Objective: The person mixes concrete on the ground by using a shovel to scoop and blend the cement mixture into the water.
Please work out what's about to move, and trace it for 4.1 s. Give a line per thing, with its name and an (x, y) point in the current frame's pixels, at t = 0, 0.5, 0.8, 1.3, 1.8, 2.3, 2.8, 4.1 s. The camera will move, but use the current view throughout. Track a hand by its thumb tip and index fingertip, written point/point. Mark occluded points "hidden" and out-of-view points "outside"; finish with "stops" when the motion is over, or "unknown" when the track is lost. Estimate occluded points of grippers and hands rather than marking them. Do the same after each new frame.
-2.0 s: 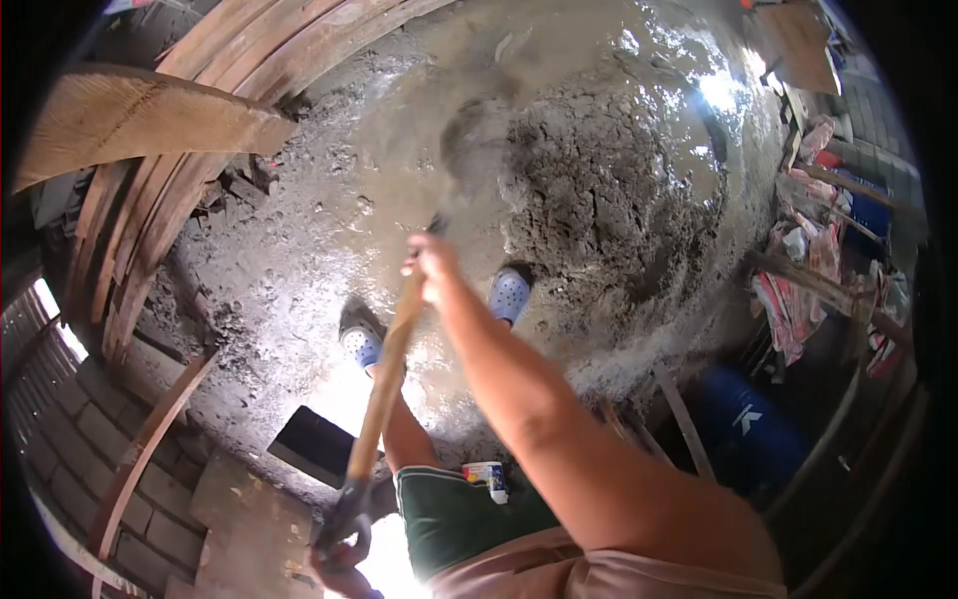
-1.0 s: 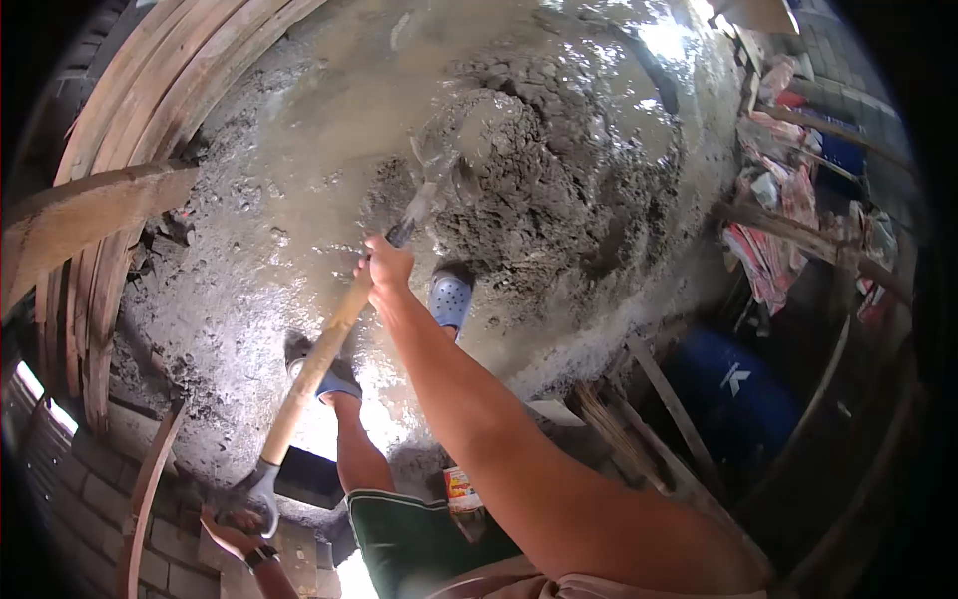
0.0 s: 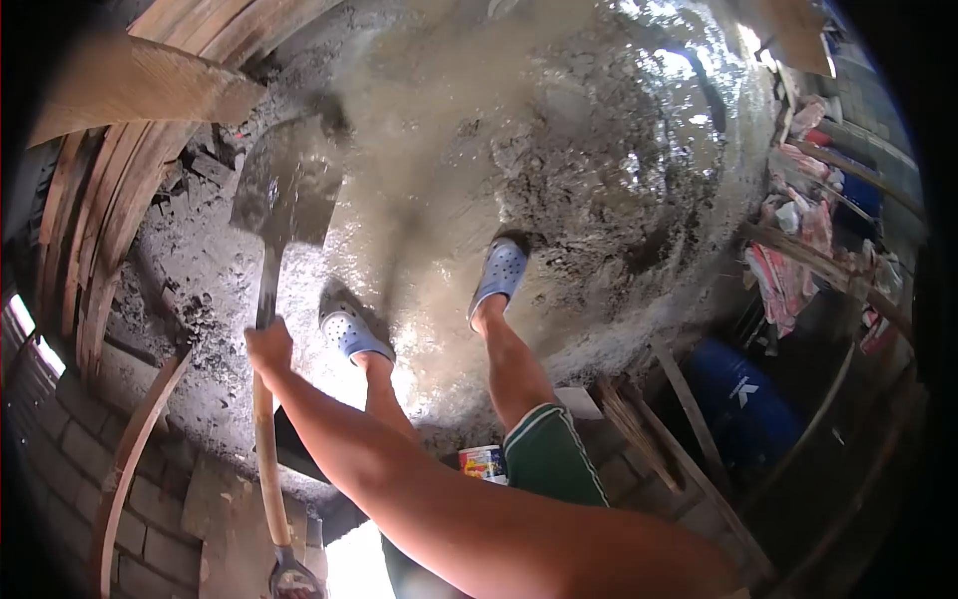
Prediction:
shovel with wooden shaft and D-grip: (265, 322) (455, 248) (554, 280) (339, 406) (299, 337) (497, 275) (551, 365) (686, 310)
left hand: (252, 581)/(276, 583) (223, 466)/(253, 477) (245, 538)/(273, 531) (231, 586)/(256, 589) (194, 557)/(213, 556) (203, 518)/(236, 531) outside unknown
right hand: (254, 329)/(267, 325) (475, 193)/(474, 197) (567, 227)/(570, 232) (335, 359)/(335, 369) (305, 297)/(307, 302) (525, 225)/(525, 231) (565, 300)/(568, 316) (677, 257)/(658, 262)

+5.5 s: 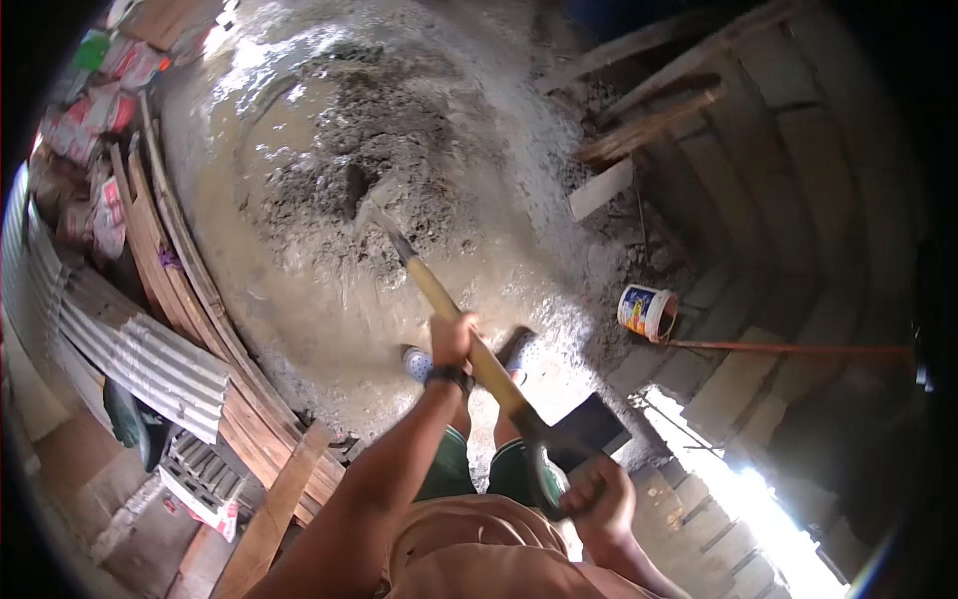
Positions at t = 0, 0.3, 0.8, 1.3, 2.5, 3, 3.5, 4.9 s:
shovel with wooden shaft and D-grip: (443, 304) (503, 318) (513, 336) (548, 378) (525, 330) (551, 345) (502, 222) (546, 236)
left hand: (472, 312)/(470, 318) (478, 275)/(473, 285) (451, 281)/(452, 294) (563, 365)/(560, 375) (511, 299)/(507, 309) (566, 334)/(568, 339) (463, 191)/(460, 204) (530, 208)/(533, 214)
right hand: (603, 459)/(599, 479) (626, 409)/(619, 431) (684, 446)/(685, 430) (686, 488)/(674, 496) (624, 456)/(632, 457) (678, 476)/(666, 481) (719, 309)/(721, 305) (679, 329)/(671, 337)

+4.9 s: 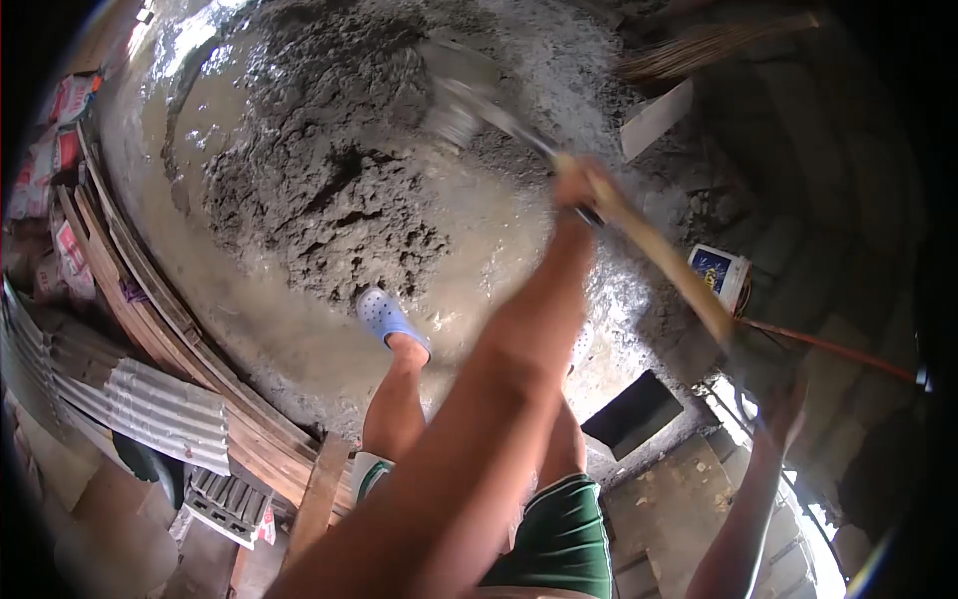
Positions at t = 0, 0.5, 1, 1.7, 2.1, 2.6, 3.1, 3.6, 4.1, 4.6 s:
shovel with wooden shaft and D-grip: (614, 207) (505, 181) (507, 440) (640, 432) (513, 374) (532, 402) (631, 424) (544, 272) (521, 444) (611, 438)
left hand: (578, 156)/(585, 165) (357, 125)/(368, 143) (406, 289)/(410, 306) (664, 427)/(660, 435) (488, 323)/(481, 329) (467, 337)/(468, 348) (655, 416)/(651, 426) (484, 201)/(482, 220) (458, 352)/(458, 358) (628, 426)/(627, 434)

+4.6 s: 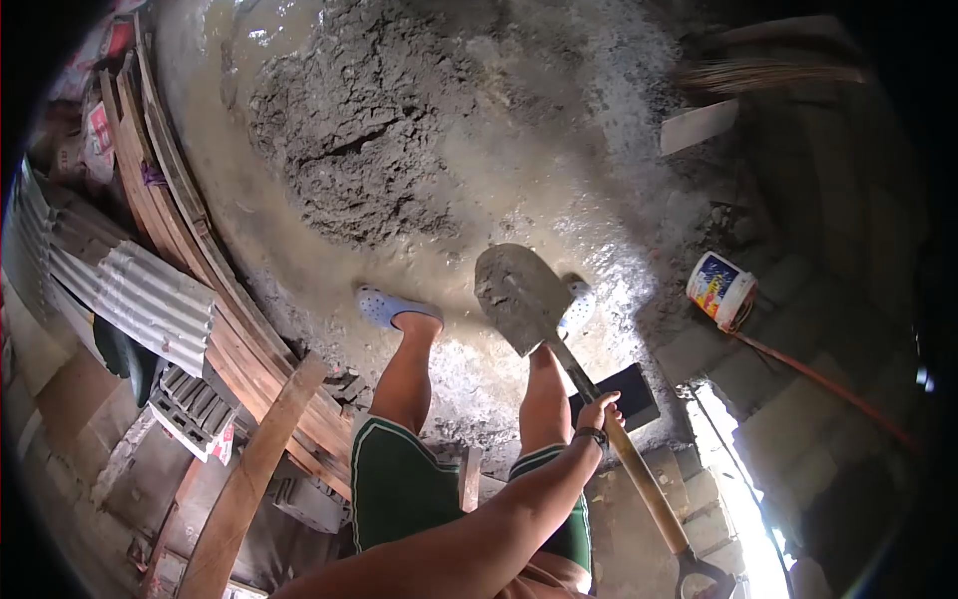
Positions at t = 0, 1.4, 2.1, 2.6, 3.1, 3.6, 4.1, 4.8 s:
shovel with wooden shaft and D-grip: (596, 401) (582, 343) (489, 264) (489, 290) (673, 310) (543, 67) (549, 231) (682, 308)
left hand: (616, 390)/(613, 400) (569, 294)/(565, 303) (464, 213)/(458, 222) (437, 225)/(435, 238) (672, 267)/(669, 278) (468, 43)/(469, 59) (447, 135)/(454, 155) (669, 256)/(675, 264)
right hand: (731, 554)/(722, 553) (734, 527)/(721, 527) (675, 423)/(665, 433) (631, 469)/(649, 466) (771, 490)/(756, 493) (913, 274)/(902, 254) (702, 503)/(728, 496) (801, 489)/(790, 492)

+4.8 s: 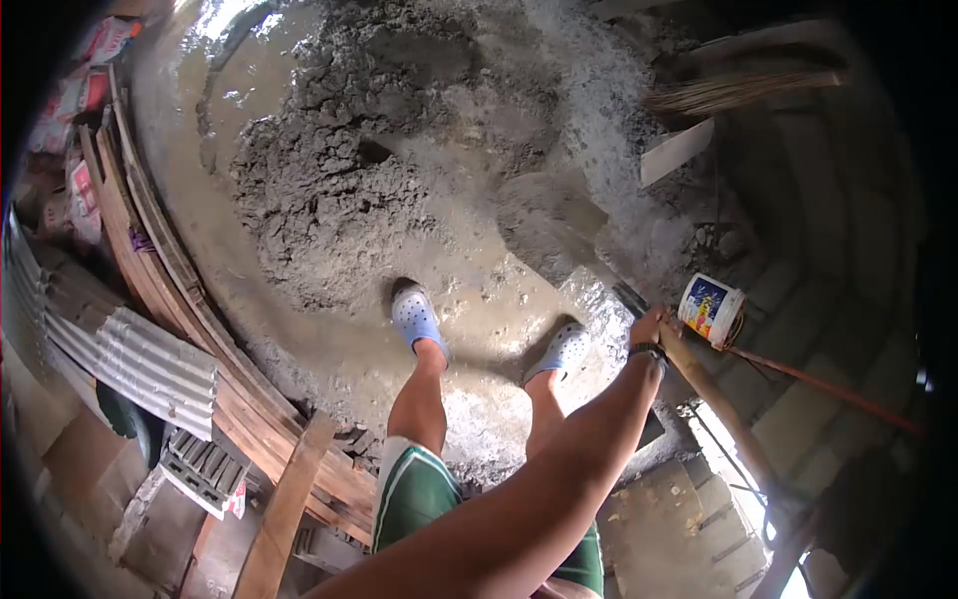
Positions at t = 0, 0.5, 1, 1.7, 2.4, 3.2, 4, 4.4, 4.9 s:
shovel with wooden shaft and D-grip: (674, 347) (511, 301) (574, 360) (466, 133) (450, 420) (616, 440) (520, 394) (556, 411) (562, 358)
left hand: (658, 300)/(664, 307) (464, 250)/(458, 263) (550, 308)/(544, 323) (416, 111)/(413, 125) (374, 293)/(379, 311) (640, 433)/(634, 442) (409, 296)/(408, 313) (536, 362)/(534, 374) (555, 324)/(552, 328)
right hand: (802, 493)/(792, 497) (742, 403)/(736, 413) (731, 502)/(728, 505) (887, 199)/(869, 174) outside (727, 554)/(716, 564) (722, 515)/(726, 512) (691, 527)/(698, 526) (701, 472)/(689, 486)

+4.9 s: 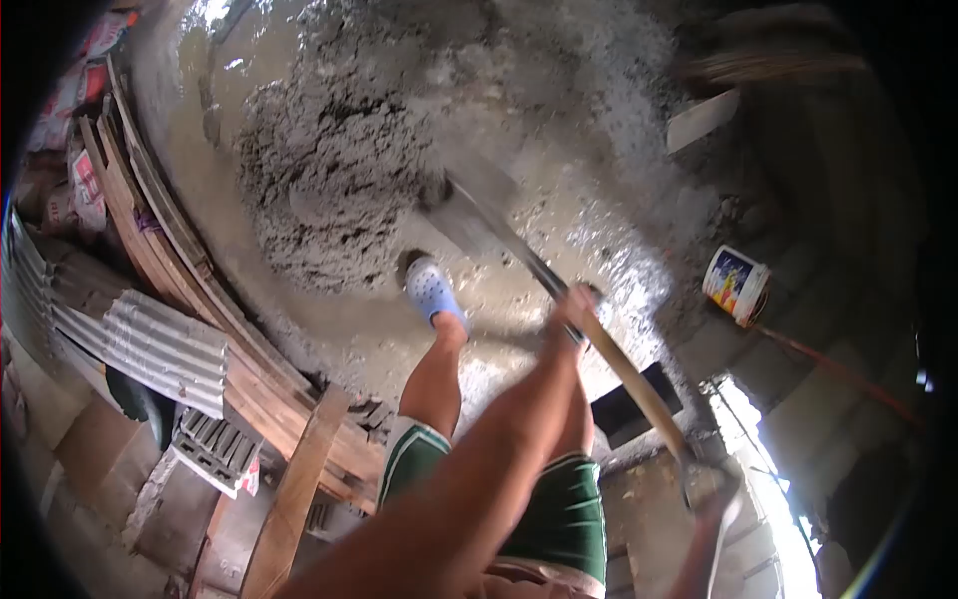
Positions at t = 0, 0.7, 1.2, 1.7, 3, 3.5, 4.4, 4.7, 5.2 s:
shovel with wooden shaft and D-grip: (591, 326) (503, 358) (605, 423) (447, 368) (600, 403) (465, 361) (675, 365) (525, 280) (538, 305)
left hand: (583, 290)/(580, 294) (458, 292)/(456, 303) (622, 407)/(621, 413) (414, 319)/(410, 330) (613, 386)/(612, 397) (433, 312)/(430, 322) (675, 331)/(677, 332) (487, 227)/(487, 235) (443, 229)/(445, 246)
right hand: (730, 453)/(718, 468) (660, 506)/(677, 504) (771, 535)/(761, 539) (614, 428)/(606, 438) (747, 536)/(740, 539) (671, 459)/(666, 466) (801, 514)/(793, 509) (724, 385)/(718, 393) (716, 483)/(738, 477)

